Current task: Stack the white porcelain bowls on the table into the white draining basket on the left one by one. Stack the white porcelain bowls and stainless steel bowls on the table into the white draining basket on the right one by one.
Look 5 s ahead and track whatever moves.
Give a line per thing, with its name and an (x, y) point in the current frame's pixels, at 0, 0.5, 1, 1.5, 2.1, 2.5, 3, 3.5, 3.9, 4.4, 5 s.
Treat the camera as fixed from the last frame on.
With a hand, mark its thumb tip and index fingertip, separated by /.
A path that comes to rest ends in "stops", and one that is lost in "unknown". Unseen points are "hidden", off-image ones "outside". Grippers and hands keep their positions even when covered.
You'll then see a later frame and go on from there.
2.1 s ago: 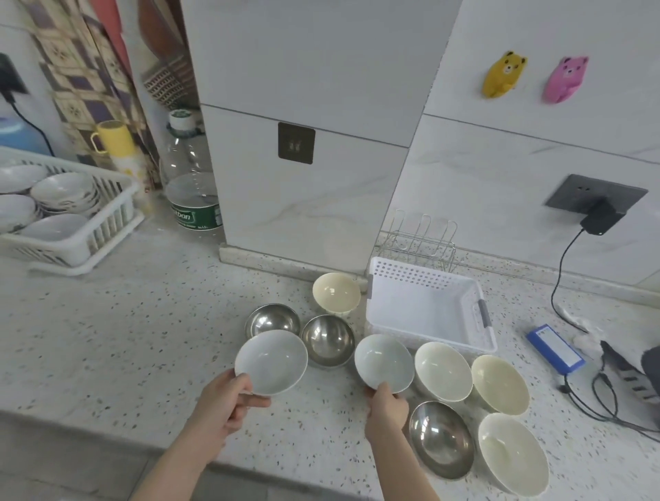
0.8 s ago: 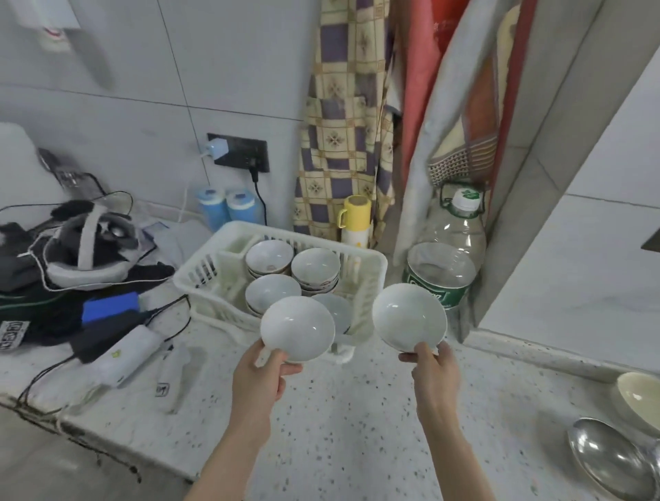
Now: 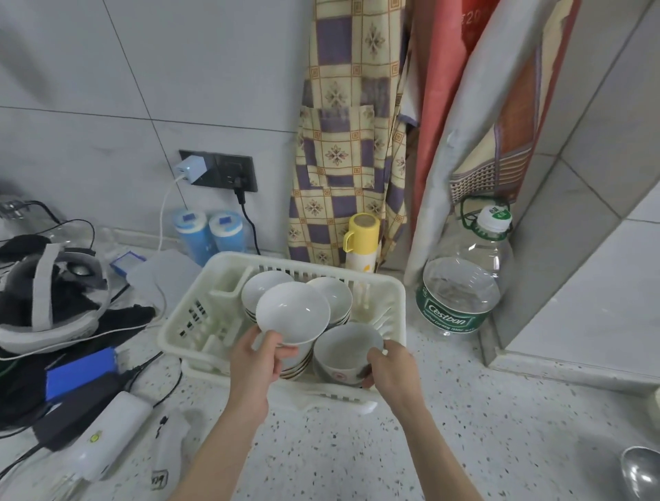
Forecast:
white porcelain bowl: (293, 314) (299, 317) (309, 313) (329, 328) (345, 352) (343, 354) (343, 354) (344, 353) (343, 355) (343, 355) hidden
white porcelain bowl: (349, 351) (343, 356) (341, 358) (344, 368) hidden hidden hidden hidden hidden hidden hidden
left hand: (277, 336)/(279, 323) (281, 337)/(285, 321) (287, 331)/(296, 318) (303, 335)/(313, 340) (322, 349)/(326, 340) (325, 362)/(328, 356) (326, 364)/(322, 360) (333, 365)/(320, 357) (320, 371)/(321, 358) (463, 490)/(469, 484) outside
right hand: (376, 354)/(368, 353) (375, 370)/(368, 369) (375, 368)/(368, 366) (381, 336)/(367, 354) (378, 365)/(375, 367) (372, 365)/(370, 355) (372, 358)/(376, 338) (367, 354)/(380, 339) (381, 357)/(382, 345) outside outside

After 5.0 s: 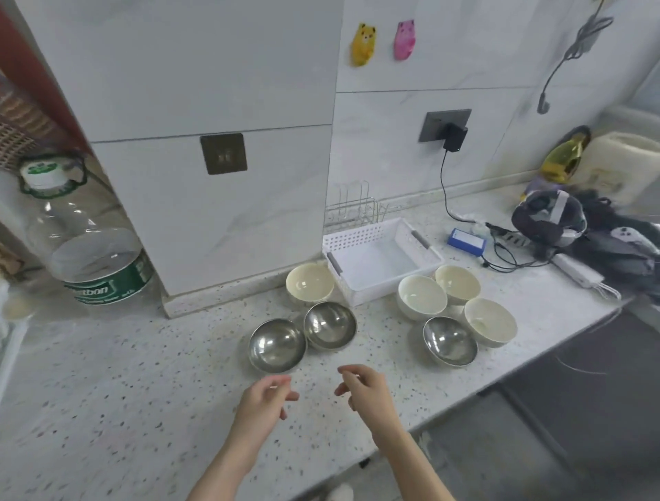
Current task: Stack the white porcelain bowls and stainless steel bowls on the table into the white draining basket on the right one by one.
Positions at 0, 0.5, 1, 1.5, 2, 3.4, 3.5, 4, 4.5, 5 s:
deep ivory porcelain bowl: (422, 296) (422, 296) (422, 296) (419, 297) (416, 297) (342, 258) (339, 258) (346, 254) (358, 244) (355, 240)
deep ivory porcelain bowl: (490, 321) (490, 321) (490, 321) (490, 321) (488, 322) (373, 246) (366, 250) (355, 248) (352, 260) (350, 272)
left hand: (288, 377)/(291, 379) (396, 323)/(393, 323) (417, 311)/(408, 308) (413, 311)/(410, 311) (407, 312)/(406, 308) (335, 274)/(338, 275) (332, 274)/(336, 274) (334, 270)/(338, 268) (350, 252)/(351, 254) (328, 248)/(328, 247)
right hand: (346, 374)/(334, 368) (429, 308)/(420, 305) (497, 283)/(488, 279) (513, 310)/(508, 315) (513, 325)/(505, 328) (396, 247)/(399, 253) (387, 249)/(389, 255) (374, 259)/(373, 261) (378, 236)/(371, 243) (375, 243)/(369, 241)

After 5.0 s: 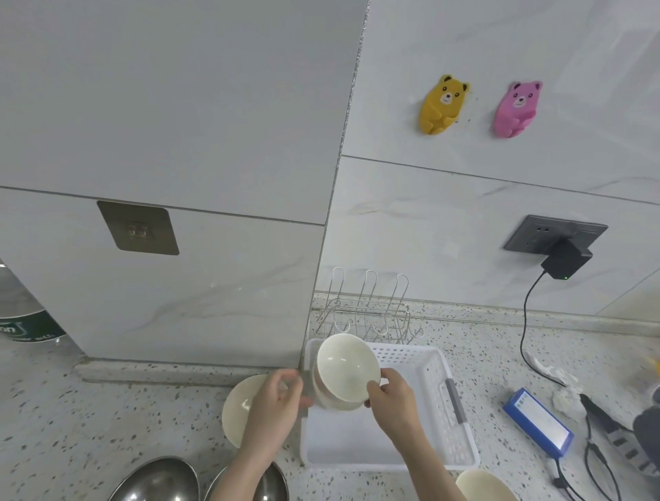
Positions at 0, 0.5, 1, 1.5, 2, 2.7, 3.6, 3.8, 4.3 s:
cream striped porcelain bowl: (242, 409) (242, 409) (258, 412) (254, 407) (249, 417) (332, 464) (368, 426) (362, 409) (363, 397)
cream striped porcelain bowl: (486, 488) (486, 488) (486, 488) (486, 488) (486, 488) (462, 498) (425, 398) (405, 389) (393, 379)
left hand: (297, 375)/(299, 372) (222, 412)/(224, 400) (221, 425)/(230, 415) (216, 432)/(219, 431) (236, 450)/(240, 456) outside (350, 461)/(358, 471) (346, 443)/(357, 455) (346, 424)/(354, 438)
right hand: (375, 386)/(370, 377) (371, 386)/(370, 381) (369, 393)/(371, 381) (406, 440)/(404, 425) outside/(490, 495) outside (482, 432)/(468, 435) (451, 414)/(440, 428) (427, 413)/(421, 418)

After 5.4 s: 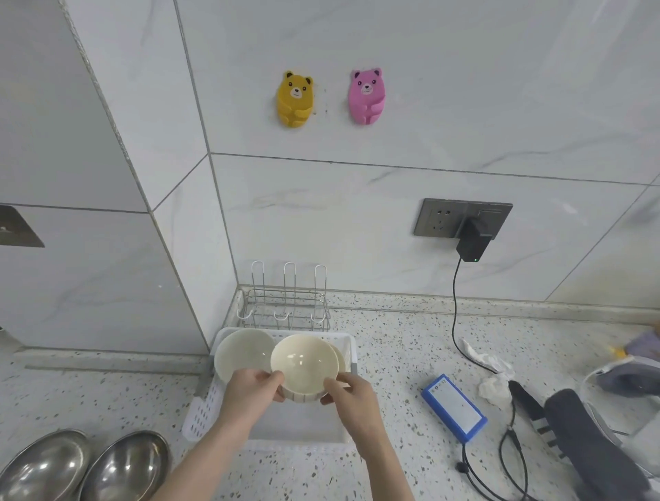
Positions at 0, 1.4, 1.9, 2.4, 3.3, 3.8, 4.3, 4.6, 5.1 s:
stainless steel bowl: (126, 470) (126, 470) (126, 470) (126, 470) (162, 482) (200, 444) (216, 419) stops
stainless steel bowl: outside outside outside outside outside (343, 412) (323, 418) (316, 405) (315, 411)
left hand: (278, 375)/(284, 390) (301, 377)/(304, 370) (249, 439)/(252, 435) outside outside/(142, 500) (177, 465)/(163, 425) (196, 439)/(186, 403) (193, 438)/(189, 404) (195, 433)/(190, 406)
right hand: (327, 381)/(321, 382) (338, 378)/(341, 382) (330, 432)/(328, 415) outside outside (362, 442)/(366, 412) (357, 406)/(355, 420) (350, 390)/(341, 402) (333, 400)/(329, 415)

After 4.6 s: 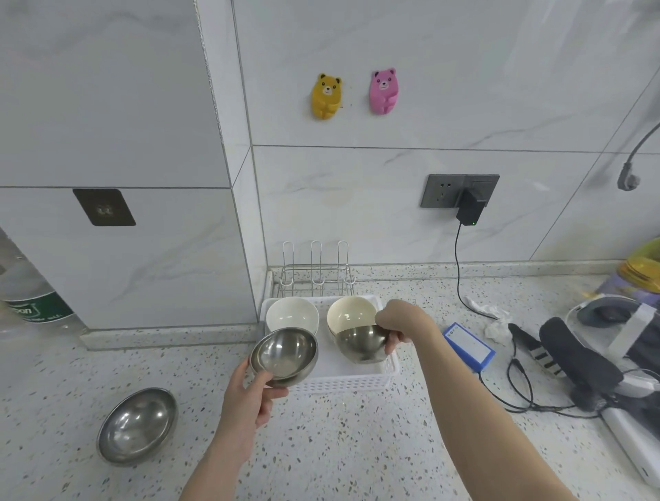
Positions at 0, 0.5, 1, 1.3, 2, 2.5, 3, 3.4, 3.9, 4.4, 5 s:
stainless steel bowl: (285, 357) (285, 359) (286, 362) (283, 359) (292, 355) (297, 350) (293, 364) stops
stainless steel bowl: (363, 343) (358, 354) (356, 359) (371, 358) stops
stainless steel bowl: (137, 426) (137, 426) (137, 426) (137, 426) (137, 426) (137, 426) (137, 426) (137, 426) (137, 426) (137, 426) (152, 406)
left hand: (272, 372)/(259, 351) (273, 368)/(260, 353) (274, 372)/(267, 359) (269, 360)/(265, 356) (272, 332)/(273, 351) (281, 321)/(279, 340) (282, 345)/(279, 350) (279, 354)/(280, 358) (229, 364)/(229, 352) (96, 422)/(77, 412) (123, 423)/(123, 408)
right hand: (391, 325)/(387, 333) (374, 340)/(374, 351) (374, 355)/(372, 363) (355, 322)/(352, 318) (311, 342)/(312, 342) (311, 329)/(314, 334) (299, 353)/(312, 357) (312, 360)/(303, 353) (314, 349)/(304, 338) (191, 420)/(195, 400) (164, 422)/(182, 394)

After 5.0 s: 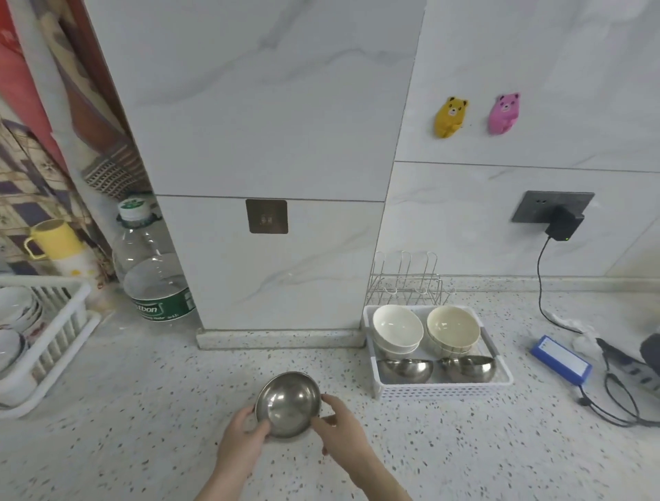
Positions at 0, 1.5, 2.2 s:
stainless steel bowl: (288, 405) (413, 338) (411, 353)
left hand: (269, 420)/(260, 405) (396, 315)/(395, 337) (400, 340)/(389, 338)
right hand: (313, 420)/(317, 395) (431, 312)/(428, 333) (421, 336)/(428, 347)

